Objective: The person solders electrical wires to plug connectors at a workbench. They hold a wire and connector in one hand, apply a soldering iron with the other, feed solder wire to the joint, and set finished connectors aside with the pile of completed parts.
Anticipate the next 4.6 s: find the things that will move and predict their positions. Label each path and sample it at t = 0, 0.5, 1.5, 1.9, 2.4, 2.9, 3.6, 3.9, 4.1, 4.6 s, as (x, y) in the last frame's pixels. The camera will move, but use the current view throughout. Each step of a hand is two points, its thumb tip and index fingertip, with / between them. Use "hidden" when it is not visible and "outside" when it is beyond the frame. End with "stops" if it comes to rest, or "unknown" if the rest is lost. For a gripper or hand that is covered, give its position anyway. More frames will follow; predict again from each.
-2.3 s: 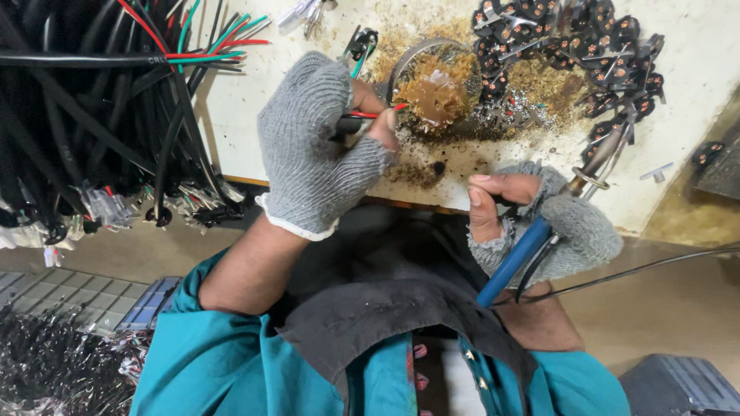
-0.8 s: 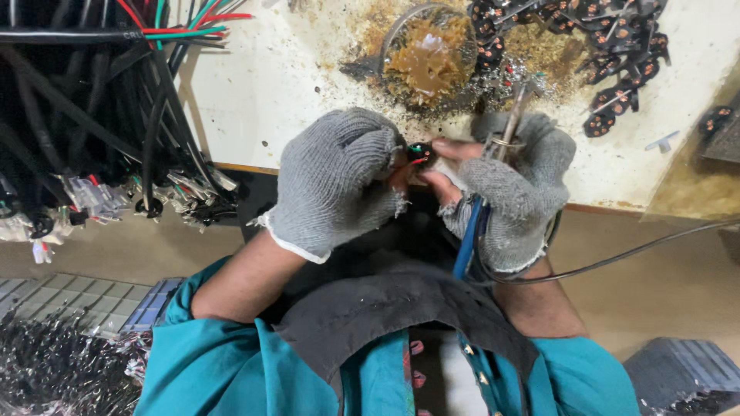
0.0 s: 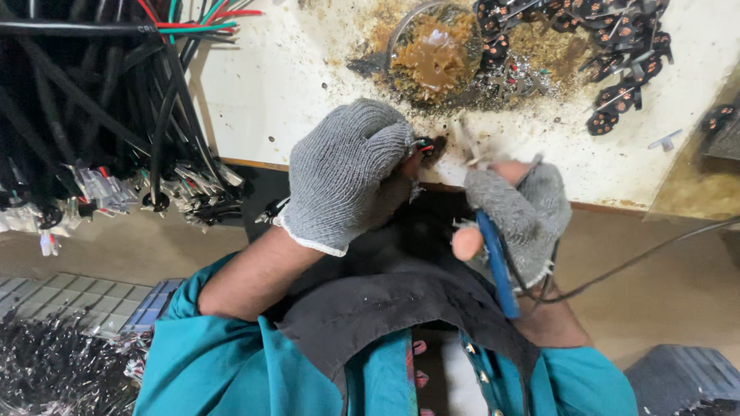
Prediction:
blue-handled soldering iron: (486, 220) (470, 236) (468, 237) (469, 237) (482, 242) (493, 252) (648, 215) (661, 183) (669, 160) (705, 171)
left hand: (414, 159)/(401, 152) (416, 170)/(412, 141) (415, 171)/(412, 140) (416, 179)/(415, 140) (418, 176)/(412, 144) (415, 165)/(412, 139) (415, 158)/(403, 148) (415, 160)/(403, 148) (414, 163)/(404, 148) (416, 161)/(409, 145)
right hand: (448, 211)/(459, 187) (452, 211)/(467, 214) (446, 208)/(457, 235) (447, 213)/(456, 238) (458, 229)/(462, 214) (461, 234)/(470, 219) (623, 174)/(631, 158) (626, 122)/(645, 112) (589, 102)/(597, 103) (610, 147)/(652, 132)

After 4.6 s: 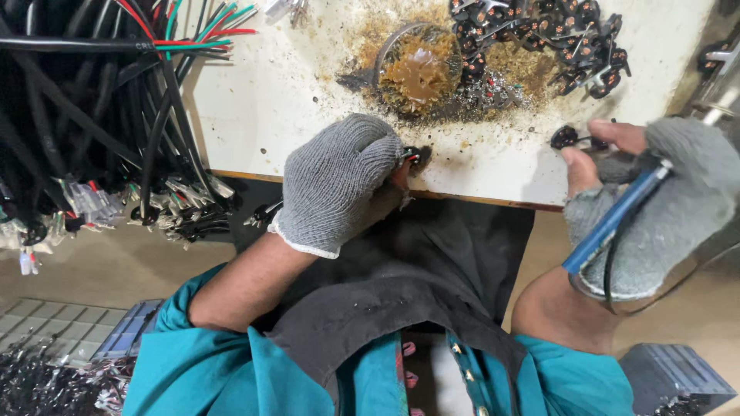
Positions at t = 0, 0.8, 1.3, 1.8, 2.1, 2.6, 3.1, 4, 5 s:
blue-handled soldering iron: (659, 173) (684, 224) (545, 233) (507, 237) (501, 239) (520, 211) (595, 212) (488, 197) (479, 181)
black cable with red and green wires: (402, 158) (402, 157) (400, 156) (355, 215) hidden hidden hidden hidden hidden
round black plug connector: (413, 156) (412, 156) (413, 154) (404, 168) hidden hidden hidden hidden hidden
round black plug connector: (564, 139) (533, 162) stops
round black plug connector: hidden hidden hidden hidden hidden (429, 208) (412, 182) hidden (422, 155)
left hand: (401, 170)/(395, 155) (399, 173)/(392, 159) (401, 170)/(385, 161) (328, 225)/(331, 208) (339, 158)/(278, 112) (410, 221)/(423, 197) (402, 198)/(399, 172) (382, 234)/(390, 214) (191, 106)/(150, 101)
right hand: (577, 154)/(612, 139) (594, 180)/(646, 177) (485, 234)/(513, 219) (475, 223)/(489, 223) (475, 218)/(476, 225) (451, 217)/(457, 201) (473, 191)/(500, 173) (423, 199)/(436, 186) (420, 167)/(450, 168)

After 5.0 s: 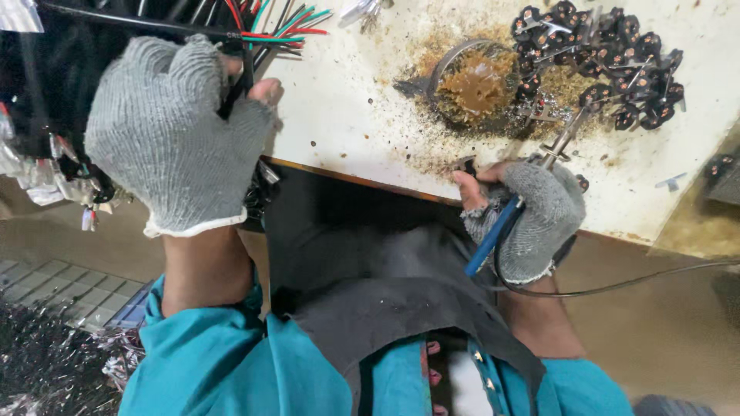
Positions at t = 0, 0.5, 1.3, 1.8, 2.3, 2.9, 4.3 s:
blue-handled soldering iron: (518, 201) (538, 228) (543, 226) (533, 254) (547, 238) (540, 230) (526, 229)
black cable with red and green wires: (240, 83) (434, 206) (439, 223) (439, 204) (437, 200) (441, 194) (419, 210)
left hand: (258, 98)/(225, 89) (404, 228)/(418, 202) (438, 240)/(438, 225) (417, 227)/(435, 197) (444, 214)/(440, 199) (427, 205)/(469, 179) (428, 223)/(439, 207)
right hand: (460, 180)/(491, 184) (462, 216)/(475, 208) (466, 233)/(469, 222) (465, 222)/(471, 215) (472, 215)/(488, 209) (459, 200)/(468, 193) (465, 214)/(472, 209)

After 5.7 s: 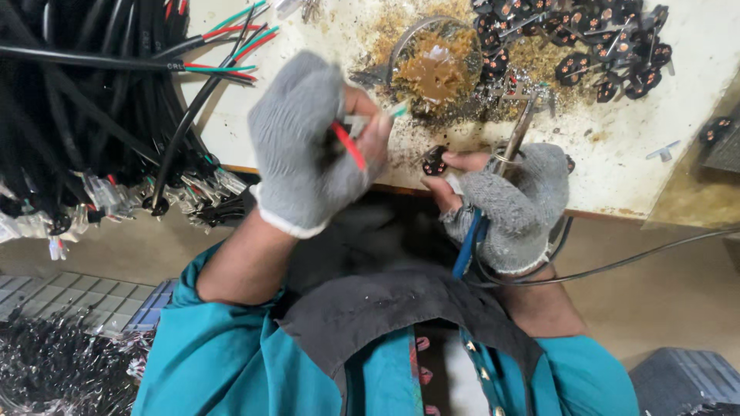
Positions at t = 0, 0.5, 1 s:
blue-handled soldering iron: (489, 196) (501, 234) (482, 245)
black cable with red and green wires: (345, 125) (402, 183) (408, 183)
left hand: (388, 117)/(370, 126) (421, 182)/(404, 173) (412, 196)/(409, 173)
right hand: (429, 178)/(458, 185) (465, 227)/(483, 201) (453, 236)/(461, 219)

